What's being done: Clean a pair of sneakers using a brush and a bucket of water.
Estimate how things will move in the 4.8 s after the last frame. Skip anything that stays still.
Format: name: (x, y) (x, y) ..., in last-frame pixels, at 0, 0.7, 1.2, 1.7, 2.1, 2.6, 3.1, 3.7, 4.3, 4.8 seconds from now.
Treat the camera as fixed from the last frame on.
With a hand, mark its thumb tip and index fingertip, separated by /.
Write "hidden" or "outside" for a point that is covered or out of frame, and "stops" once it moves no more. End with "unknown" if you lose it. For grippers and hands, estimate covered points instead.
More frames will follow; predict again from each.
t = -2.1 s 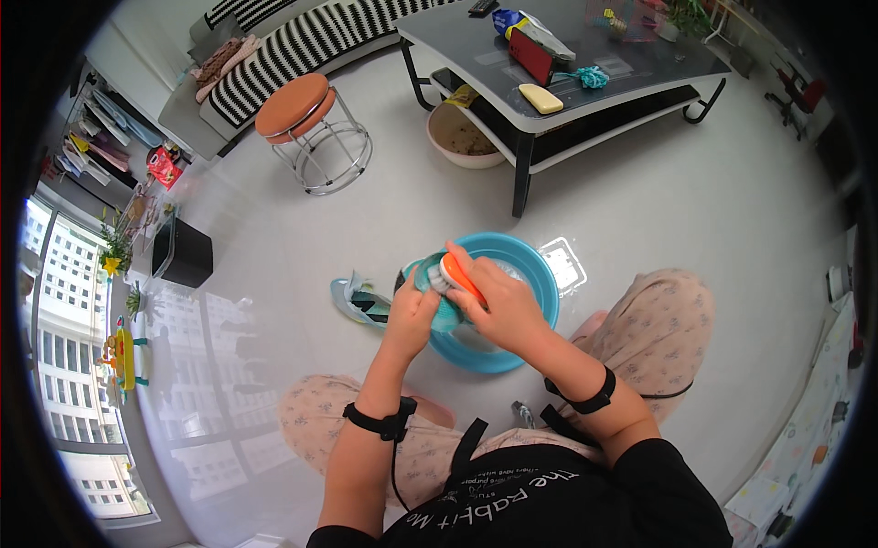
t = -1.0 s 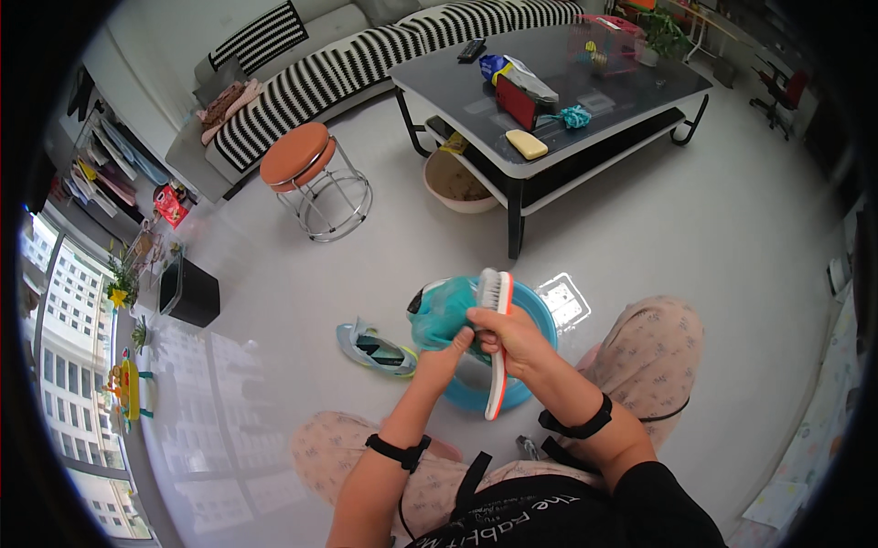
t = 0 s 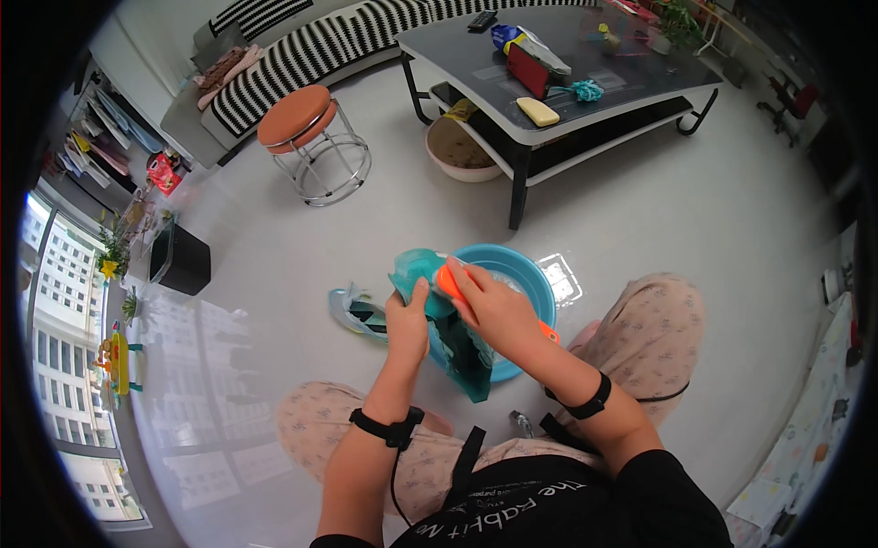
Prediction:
orange scrub brush: (491, 303) (492, 284) (492, 302) (499, 290) (494, 309) (501, 290) (500, 293) (505, 291) (501, 298) (499, 305)
left hand: (417, 274)/(429, 278) (434, 279)/(436, 280) (428, 275)/(438, 280) (435, 276)/(442, 278) (433, 276)/(437, 282) (434, 277)/(440, 277) (435, 274)/(439, 279) (435, 276)/(439, 281) (430, 277)/(438, 282) (427, 272)/(434, 276)
right hand: (457, 296)/(457, 257) (465, 283)/(463, 243) (461, 301)/(449, 265) (469, 281)/(465, 244) (465, 307)/(450, 273) (473, 287)/(472, 243) (474, 292)/(466, 249) (483, 286)/(480, 246) (475, 299)/(469, 259) (475, 303)/(466, 266)

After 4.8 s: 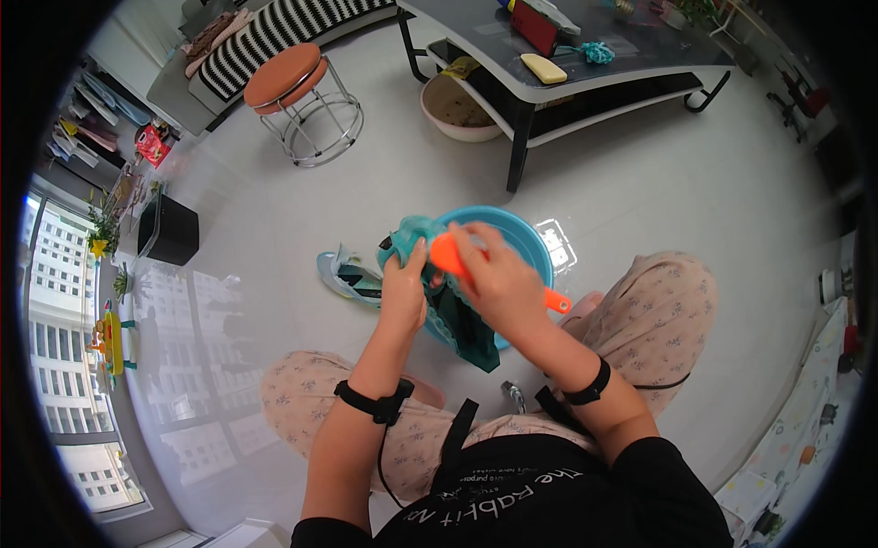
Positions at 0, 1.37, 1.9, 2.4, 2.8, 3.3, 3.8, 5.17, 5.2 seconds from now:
teal sneaker: (442, 295) (445, 294) (441, 293) (442, 300) (449, 295) (450, 298) (447, 297) (460, 291) (461, 292)
orange scrub brush: (494, 274) (504, 266) (499, 264) (493, 259) (494, 258) (490, 255) (495, 255) (486, 286) (487, 292)
left hand: (416, 236)/(424, 240) (428, 241)/(434, 243) (424, 238)/(432, 243) (442, 246)/(445, 253) (445, 245)/(451, 251) (462, 250)/(467, 256) (456, 245)/(464, 251) (421, 217)/(455, 215) (418, 216)/(455, 215)
right hand: (467, 271)/(458, 230) (470, 269)/(466, 225) (472, 256)/(480, 210) (471, 255)/(478, 205) (469, 251)/(476, 202) (465, 251)/(465, 201) (473, 253)/(477, 198) (471, 275)/(472, 228) (468, 283)/(469, 236)

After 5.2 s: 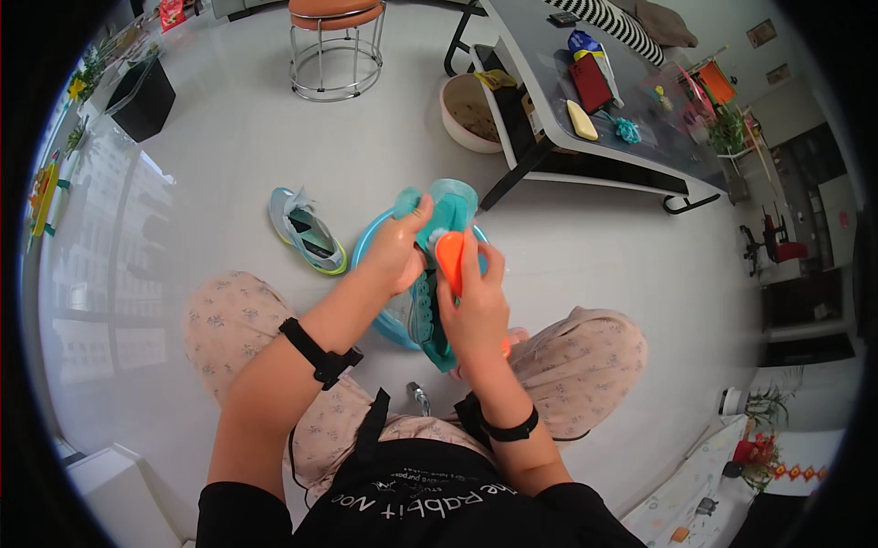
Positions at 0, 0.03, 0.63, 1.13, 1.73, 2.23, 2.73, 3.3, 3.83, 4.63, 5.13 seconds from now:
orange scrub brush: (464, 285) (463, 291) (469, 267) (457, 294) (470, 270) (475, 268) (469, 303) (482, 273) (459, 311) (466, 294) (485, 262)
left hand: (428, 194)/(454, 207) (424, 192)/(455, 207) (431, 204)/(461, 210) (435, 202)/(473, 194) (433, 206)/(471, 197) (437, 205)/(477, 198) (423, 203)/(447, 207) (424, 209)/(449, 211) (428, 208)/(448, 211) (435, 206)/(471, 200) (439, 210)/(469, 210)
right hand: (450, 270)/(476, 226) (444, 276)/(470, 233) (452, 255)/(476, 207) (440, 284)/(461, 235) (451, 262)/(478, 217) (460, 257)/(493, 218) (456, 287)/(484, 252) (467, 268)/(501, 228) (442, 296)/(467, 258) (455, 284)/(482, 245) (471, 246)/(509, 207)

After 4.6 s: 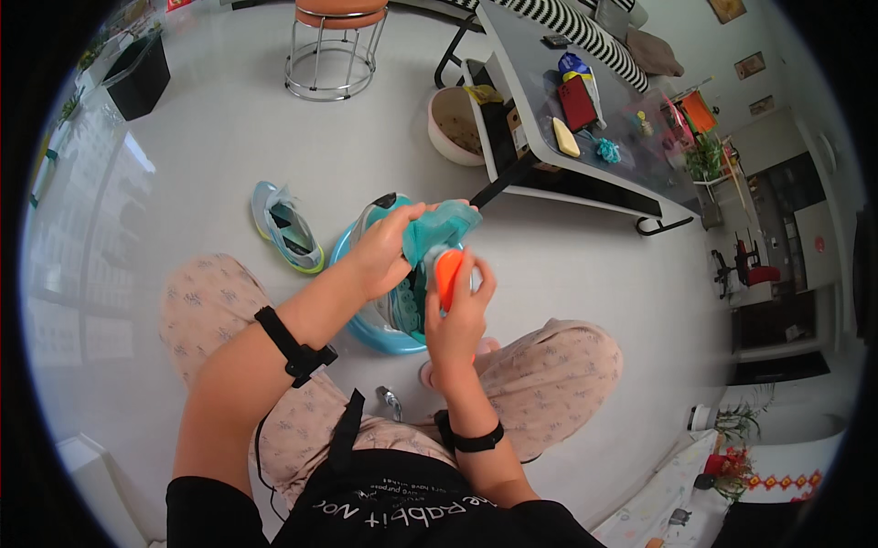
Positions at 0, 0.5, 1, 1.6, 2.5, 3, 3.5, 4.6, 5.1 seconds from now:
teal sneaker: (403, 281) (411, 295) (406, 292) (412, 294) (402, 298) (408, 301) (404, 299) (407, 277) (400, 263)
orange scrub brush: (449, 295) (470, 263) (460, 285) (472, 265) (437, 297) (460, 286) (450, 273) (479, 283) (462, 283)
left hand: (425, 205)/(460, 203) (428, 211)/(456, 213) (427, 216)/(451, 220) (429, 224)/(448, 229) (426, 221)/(443, 223) (422, 220)/(443, 224) (426, 219)/(444, 220) (407, 193)/(427, 195) (397, 174)/(396, 201)
right hand: (437, 284)/(468, 247) (457, 247)/(498, 211) (447, 274)/(480, 240) (461, 253)/(496, 216) (425, 293)/(456, 249) (447, 278)/(480, 240) (435, 268)/(463, 221) (453, 279)/(511, 257) (435, 276)/(466, 261)

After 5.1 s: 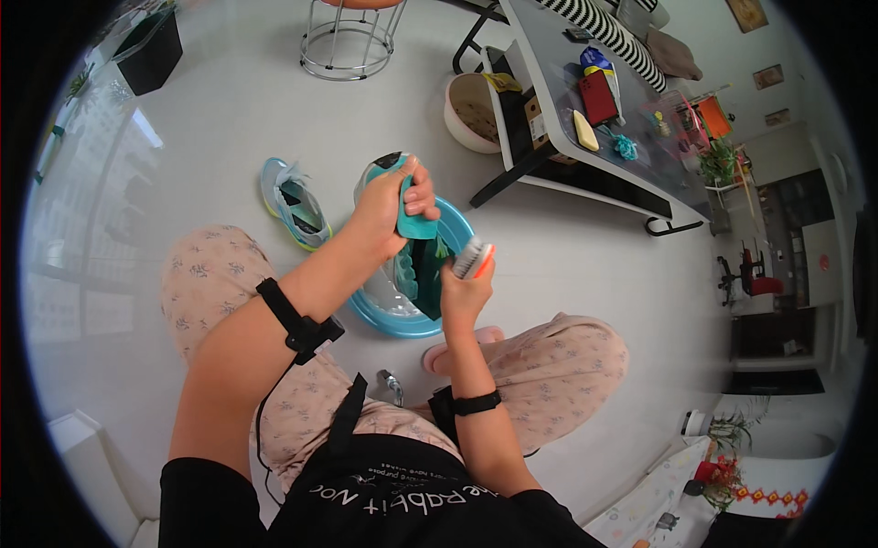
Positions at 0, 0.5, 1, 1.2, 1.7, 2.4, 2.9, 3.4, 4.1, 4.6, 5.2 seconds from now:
teal sneaker: (412, 247) (425, 249) (407, 252) (405, 255) (414, 246) (443, 224) (431, 224) (434, 212) (432, 212) (432, 218) (434, 208)
orange scrub brush: (472, 270) (469, 292) (460, 298) (459, 298) (457, 290) (474, 284) (481, 278) (487, 275) (493, 278) (468, 279) (495, 283)
left hand: (414, 155)/(413, 182) (428, 146)/(431, 164) (417, 158)/(417, 178) (418, 154)/(409, 187) (423, 156)/(416, 191) (442, 218)/(459, 227) (421, 208)/(436, 214) (422, 204)/(445, 210) (414, 208)/(434, 211) (423, 218)/(444, 224) (431, 216)/(438, 218)
right hand: (445, 261)/(476, 248) (455, 267)/(474, 263) (438, 278)/(464, 262) (436, 280)/(460, 268) (440, 271)/(466, 260) (456, 269)/(484, 270) (458, 267)/(506, 244) (468, 244)/(506, 225) (473, 241)/(509, 221) (451, 251)/(483, 227) (479, 250)/(504, 235)

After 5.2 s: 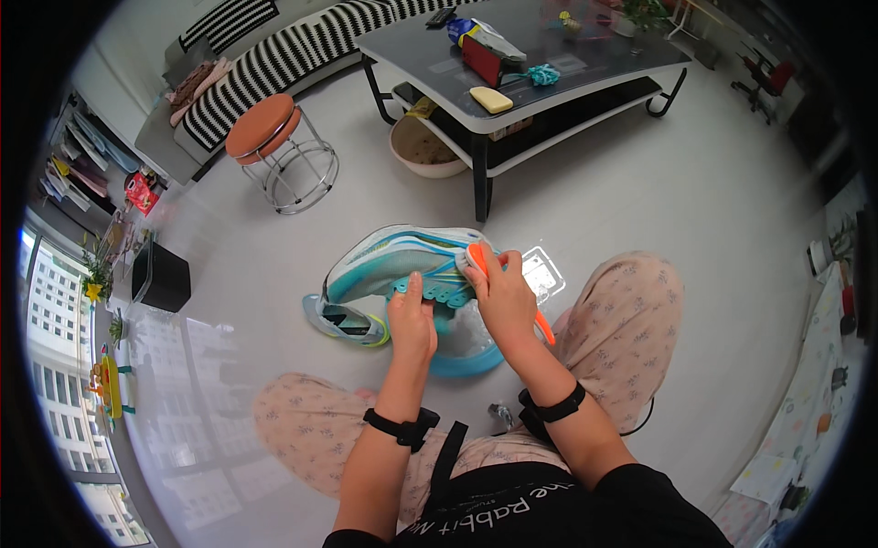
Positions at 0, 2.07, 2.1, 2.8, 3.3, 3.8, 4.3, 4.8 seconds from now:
teal sneaker: (412, 267) (410, 273) (411, 275) (410, 270) (408, 268) (406, 271) (426, 279) (421, 278)
orange scrub brush: (505, 289) (478, 307) (484, 311) (465, 300) (462, 305) (486, 306) (480, 299) (484, 305)
left hand: (412, 276)/(424, 271) (399, 280)/(399, 269) (397, 280)/(398, 269) (392, 277)/(419, 264) (388, 274)/(409, 260) (366, 273)/(386, 253) (414, 267)/(438, 268) (418, 271)/(446, 271)
right hand: (471, 272)/(485, 244) (462, 314)/(435, 283) (467, 319)/(438, 289) (454, 311)/(423, 279) (453, 312)/(425, 282) (476, 308)/(497, 259) (467, 286)/(457, 270) (465, 310)/(464, 262)

